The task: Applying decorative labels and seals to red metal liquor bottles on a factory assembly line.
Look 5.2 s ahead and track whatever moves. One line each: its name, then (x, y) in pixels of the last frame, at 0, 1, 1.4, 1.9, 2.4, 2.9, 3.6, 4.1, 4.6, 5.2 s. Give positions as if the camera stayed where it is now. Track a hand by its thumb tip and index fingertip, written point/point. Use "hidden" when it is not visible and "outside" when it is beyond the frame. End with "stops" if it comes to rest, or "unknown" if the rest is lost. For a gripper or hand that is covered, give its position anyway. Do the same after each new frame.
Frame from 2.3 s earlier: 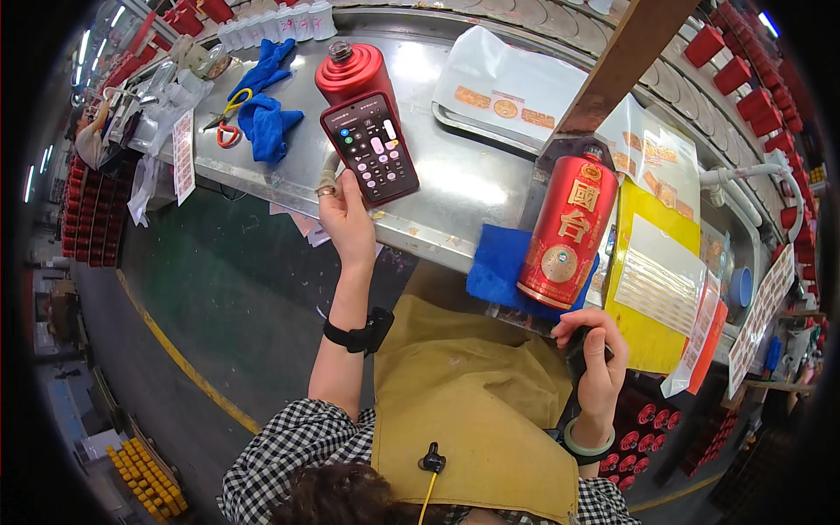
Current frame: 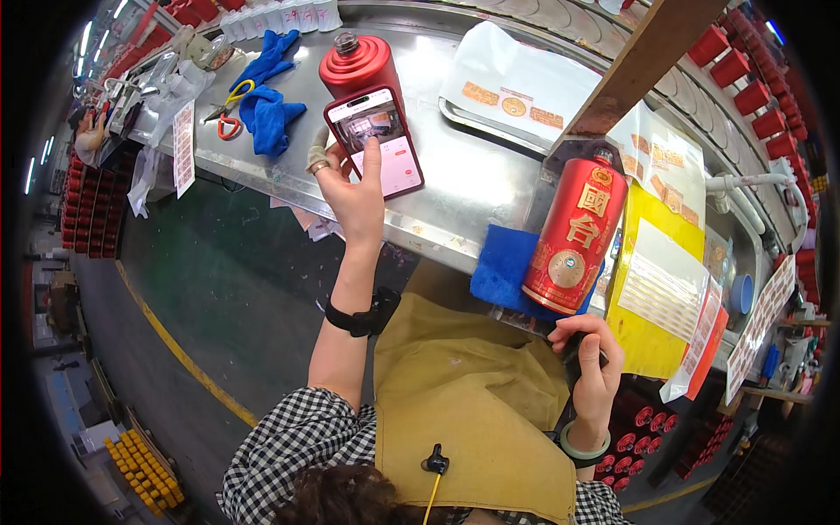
dark flat scraper card: hidden (568, 354) (567, 355) (567, 354) (593, 376) (627, 398) (680, 432) (679, 425) (672, 420) (634, 389)
left hand: (374, 141)/(338, 133) (406, 185)/(358, 153) (409, 189)/(368, 163) (411, 184)/(369, 162) (411, 183)/(369, 161) (407, 180)/(366, 160) (409, 179)/(369, 164) (407, 178)/(369, 165) (409, 177)/(368, 161) (393, 208)/(322, 179)

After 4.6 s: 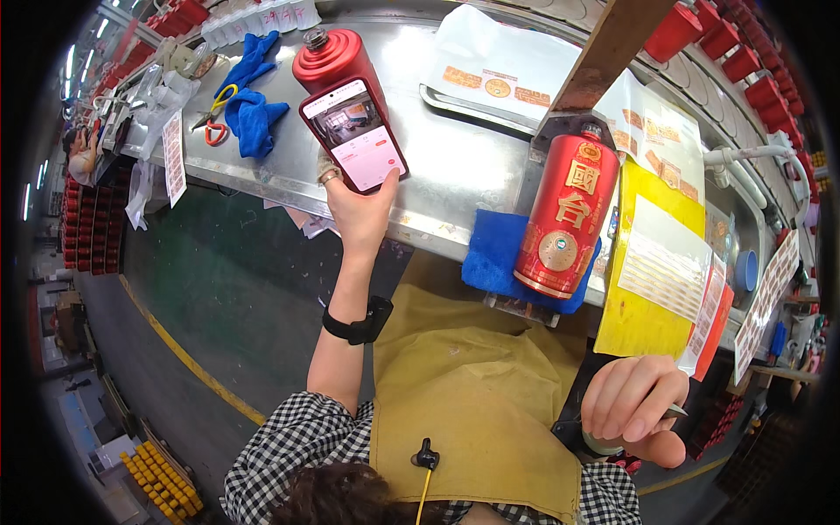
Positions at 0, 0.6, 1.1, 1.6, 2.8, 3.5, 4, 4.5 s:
dark flat scraper card: (675, 411) (635, 376) (653, 347) (636, 264) (581, 265) (570, 264) (561, 244) (610, 148)
left hand: (395, 167)/(353, 155) (378, 200)/(303, 177) (557, 315)/(545, 208) (549, 292)/(524, 187) (549, 289)/(543, 197) (542, 289)/(531, 204) (550, 282)/(547, 200) (526, 274)/(509, 194)
right hand: (679, 460)/(628, 435) (685, 366)/(624, 350) (718, 350)/(660, 297) (637, 269)/(640, 226) (598, 300)/(593, 280) (585, 300)/(578, 282) (575, 258)/(581, 237) (621, 161)/(624, 141)

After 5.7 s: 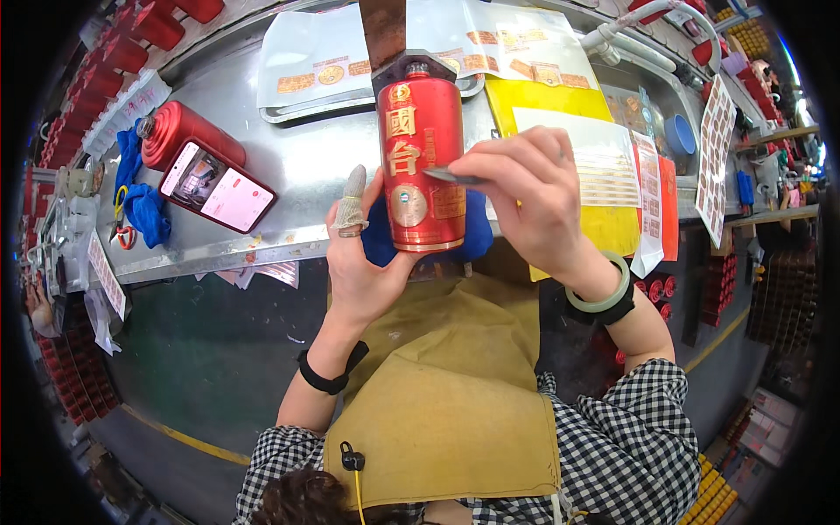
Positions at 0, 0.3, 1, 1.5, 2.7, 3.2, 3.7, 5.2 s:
red liquor bottle with gold lettering: (423, 161) (423, 161) (422, 163) (424, 161) (428, 159) (427, 159) (426, 162) (396, 179)
dark flat scraper card: (449, 176) (457, 211) (463, 198) (465, 210) (533, 220) (476, 198) (516, 174) hidden
left hand: (418, 240)/(368, 172) (413, 240)/(364, 166) (440, 240)/(365, 151) (427, 240)/(372, 159) (423, 239)/(374, 164) (447, 243)/(372, 162) (451, 243)/(384, 163) (449, 269)/(366, 189)
right hand: (485, 180)/(467, 168) (491, 209)/(473, 197) (496, 199)/(481, 190) (489, 224)/(475, 217) (528, 226)/(534, 209) (503, 213)/(493, 198) (522, 178)/(521, 148) (632, 106)/(632, 106)

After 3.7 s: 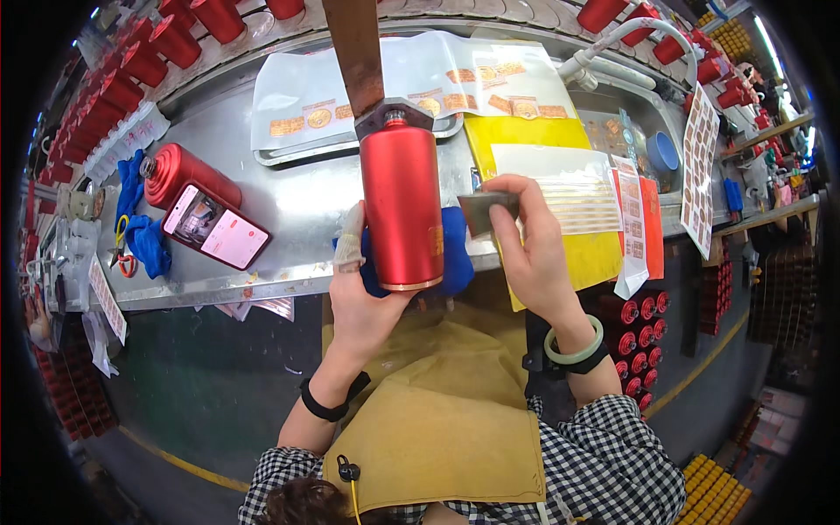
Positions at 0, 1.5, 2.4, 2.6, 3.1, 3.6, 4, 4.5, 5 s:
red liquor bottle with gold lettering: (403, 205) (377, 221) (401, 211) (402, 204) (408, 204) (408, 203) (401, 205) stops
dark flat scraper card: (486, 211) hidden (504, 211) (451, 179) (471, 152) (461, 146) (458, 150) (455, 149) (458, 159)
gold square seal decal: hidden hidden (441, 207) (402, 188) (413, 175) (413, 173) (405, 177) stops
left hand: (430, 278)/(365, 208) (431, 302)/(350, 232) (434, 288)/(360, 209) (428, 293)/(359, 198) (412, 194)/(382, 161) (413, 194)/(398, 167) (398, 199)/(369, 158) (411, 200)/(385, 163) (412, 210)/(378, 163)
right hand: (491, 214)/(490, 187) (609, 125)/(610, 126) (462, 211)/(459, 190) (414, 190)/(409, 167) (427, 157)/(427, 135) (407, 149)/(441, 150) (410, 142)/(432, 152) (402, 146)/(433, 151) (396, 166)/(431, 159)

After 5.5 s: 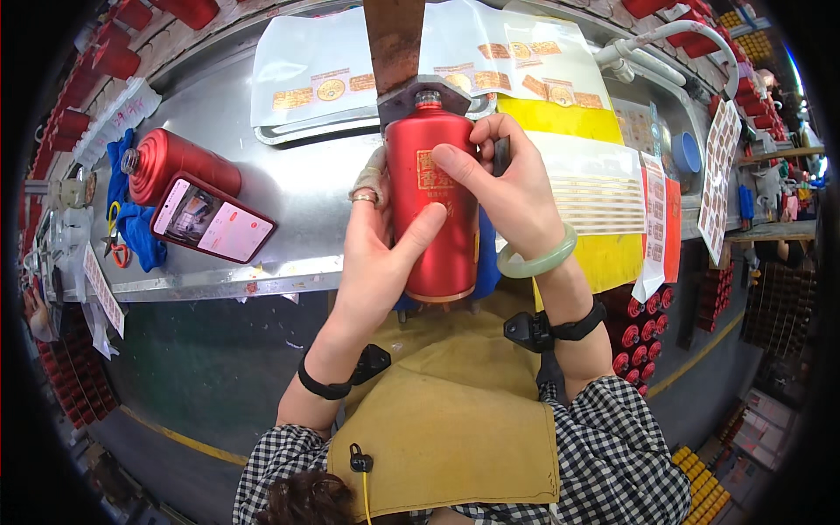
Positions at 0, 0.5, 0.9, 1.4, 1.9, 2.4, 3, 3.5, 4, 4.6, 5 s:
dark flat scraper card: (500, 155) (503, 159) (506, 160) (469, 265) (464, 267) (463, 266) (526, 236) (485, 250) (466, 264) stops
left hand: (441, 204)/(397, 146) (426, 192)/(399, 143) (425, 195)/(396, 142) (427, 197)/(393, 144) (430, 203)/(394, 143) (430, 202)/(394, 142) (377, 179)/(384, 148) (394, 184)/(394, 151) (398, 186)/(396, 152) unknown
right hand: (435, 153)/(470, 147) (437, 156)/(468, 152) (454, 155)/(470, 151) (467, 244)/(463, 217) (461, 248)/(456, 222) (458, 247)/(455, 220) (537, 245)/(537, 221) (483, 255)/(501, 192) (460, 253)/(463, 222) stops

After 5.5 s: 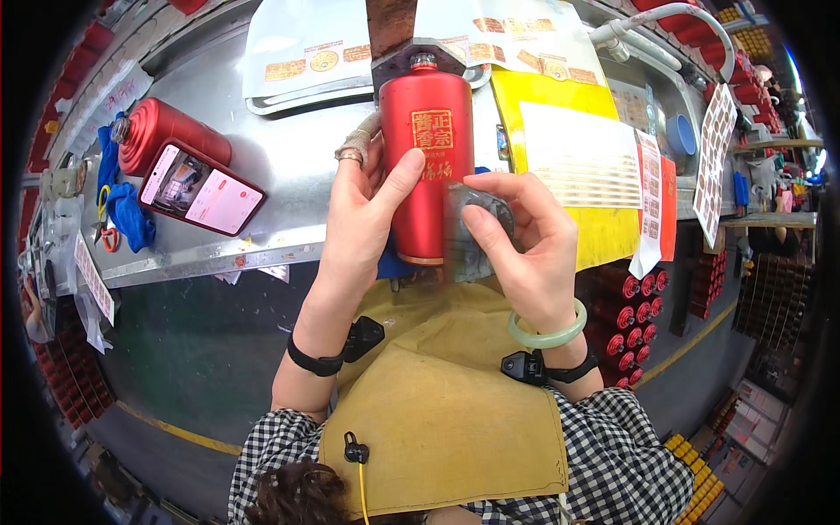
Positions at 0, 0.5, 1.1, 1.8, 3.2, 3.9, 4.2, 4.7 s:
dark flat scraper card: (474, 231) (463, 231) (461, 230) (498, 139) (419, 120) (411, 46) (400, 258) (394, 149)
left hand: (420, 153)/(391, 112) (431, 161)/(392, 112) (430, 160)/(392, 111) (439, 176)/(390, 120) (302, 175)/(328, 140) (306, 180)/(339, 146) (308, 172)/(344, 144) (324, 171)/(365, 144)
right hand: (469, 215)/(473, 183) (458, 216)/(460, 187) (461, 217)/(462, 189) (443, 134)/(463, 136) (462, 152)/(443, 143) (435, 74)/(420, 58) (442, 249)/(410, 246) (429, 145)/(404, 125)

